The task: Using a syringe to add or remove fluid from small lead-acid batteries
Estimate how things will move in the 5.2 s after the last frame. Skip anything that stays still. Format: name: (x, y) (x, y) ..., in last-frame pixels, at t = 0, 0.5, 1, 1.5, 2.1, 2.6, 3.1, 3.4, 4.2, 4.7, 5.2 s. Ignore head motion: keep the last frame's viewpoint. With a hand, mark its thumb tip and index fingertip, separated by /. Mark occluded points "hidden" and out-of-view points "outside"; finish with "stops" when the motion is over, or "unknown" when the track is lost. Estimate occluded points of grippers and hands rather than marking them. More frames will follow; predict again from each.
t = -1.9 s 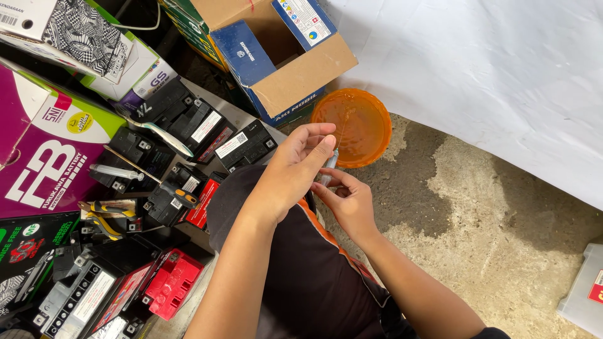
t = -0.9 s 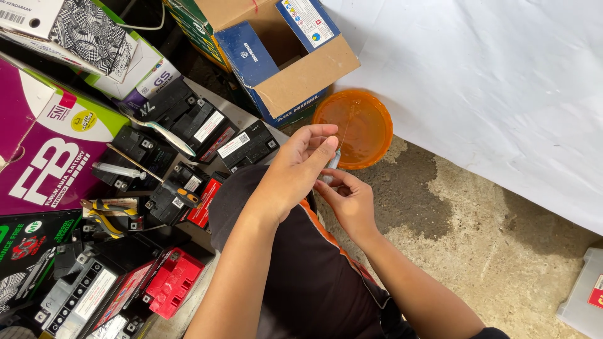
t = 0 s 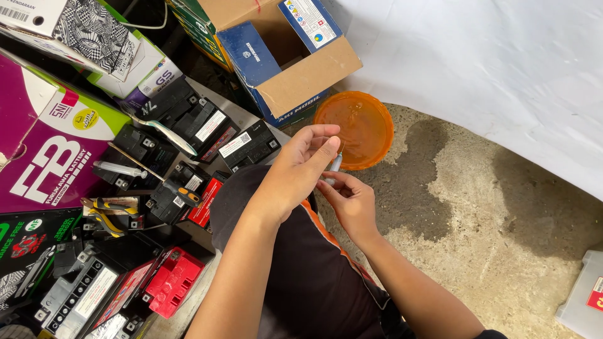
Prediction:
clear syringe with green needle hub: (334, 168) (340, 164) (334, 154) (303, 159) (61, 270) outside outside outside outside outside outside
left hand: (336, 141)/(338, 130) (338, 141)/(340, 131) (331, 166)/(333, 145) (288, 267)/(298, 257) outside outside outside outside outside outside outside
right hand: (317, 182)/(323, 174) (321, 179)/(328, 171) (320, 181)/(325, 170) (312, 182)/(317, 164) (50, 276)/(54, 225) outside outside outside outside outside outside

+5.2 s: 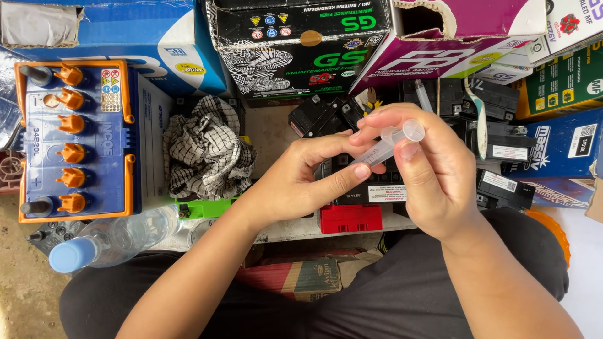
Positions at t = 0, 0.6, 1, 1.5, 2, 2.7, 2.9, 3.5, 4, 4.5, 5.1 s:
left hand: (368, 172)/(384, 162) (363, 167)/(384, 150) (360, 168)/(382, 144) (360, 169)/(379, 146) (362, 170)/(377, 148) (364, 169)/(379, 151) (363, 170)/(379, 151) (364, 171)/(379, 156) (363, 170)/(379, 153) (363, 167)/(379, 154) (360, 165)/(375, 149)
right hand: (406, 142)/(374, 122) (402, 140)/(374, 122) (398, 137)/(373, 121) (391, 131)/(375, 118) (392, 131)/(380, 116) (392, 128)/(381, 116) (395, 128)/(381, 117) (395, 129)/(384, 118) (396, 126)/(386, 115) (397, 122)/(385, 109) (396, 117)/(382, 106)

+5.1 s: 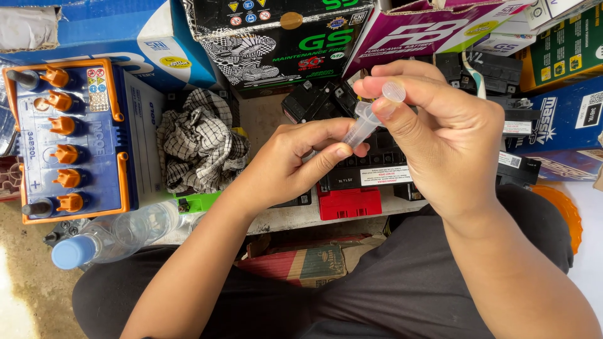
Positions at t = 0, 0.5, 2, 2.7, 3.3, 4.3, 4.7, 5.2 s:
right hand: (378, 98)/(365, 87) (378, 94)/(367, 80) (387, 85)/(374, 72) (386, 88)/(374, 72) (386, 92)/(373, 78) (393, 95)/(376, 83) (397, 99)/(378, 88) (395, 105)/(383, 92)

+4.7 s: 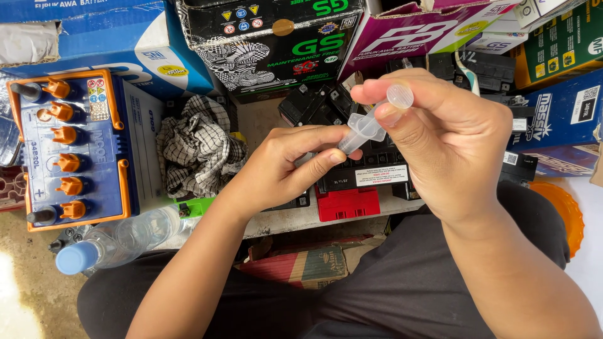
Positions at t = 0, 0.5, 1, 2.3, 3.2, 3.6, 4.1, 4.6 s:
clear syringe with green needle hub: (363, 130) (364, 132) (364, 132) (365, 126) (348, 123) (341, 125) (346, 125) (348, 125)
left hand: (340, 157)/(360, 138) (341, 158)/(361, 139) (340, 158)/(360, 142) (343, 158)/(360, 138) (335, 157)/(350, 137) (332, 160)/(347, 136) (335, 157)/(349, 143) (335, 157)/(350, 149)
right hand: (384, 103)/(367, 93) (383, 109)/(372, 96) (385, 102)/(373, 90) (392, 87)/(374, 78) (358, 87)/(341, 75) (349, 95)/(335, 82) (354, 89)/(344, 74) (360, 86)/(350, 71)

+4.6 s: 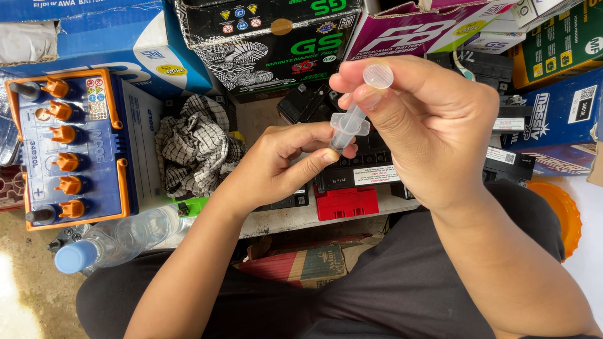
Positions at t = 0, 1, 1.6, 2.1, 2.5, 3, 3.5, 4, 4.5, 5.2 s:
clear syringe with green needle hub: (350, 123) (354, 122) (356, 123) (417, 139) (538, 306) outside outside outside (585, 296) (594, 292)
left hand: (336, 156)/(351, 148) (336, 156)/(352, 147) (338, 156)/(354, 150) (339, 176)/(347, 118) outside/(462, 298) outside outside (579, 323)/outside (578, 288)/outside outside
right hand: (361, 85)/(351, 69) (369, 78)/(357, 64) (374, 84)/(359, 66) (364, 157)/(355, 117) (474, 271)/(509, 250) (590, 306)/outside (549, 322)/(588, 295) (555, 318)/(594, 293) (555, 308)/(580, 288) (571, 301)/(586, 283)

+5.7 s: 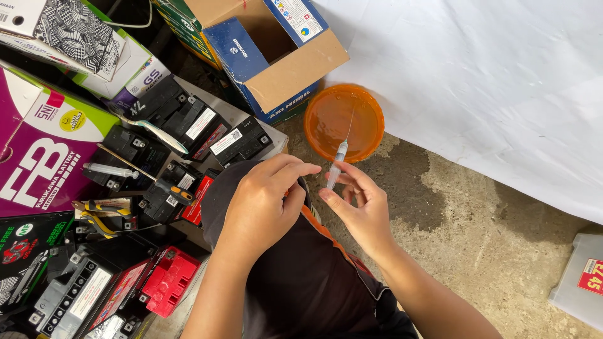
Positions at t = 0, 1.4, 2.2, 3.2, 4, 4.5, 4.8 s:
clear syringe with green needle hub: (336, 166) (326, 159) (326, 161) (323, 160) (310, 160) (213, 195) outside
left hand: (293, 180)/(315, 168) (291, 181)/(317, 168) (293, 179)/(317, 168) (292, 179)/(316, 170) (277, 199)/(294, 187) (180, 319)/(189, 309) outside
right hand: (320, 192)/(336, 163) (314, 181)/(324, 156) (313, 180)/(324, 159) (311, 178)/(318, 163) (314, 180)/(316, 163) (231, 181)/(233, 163) outside

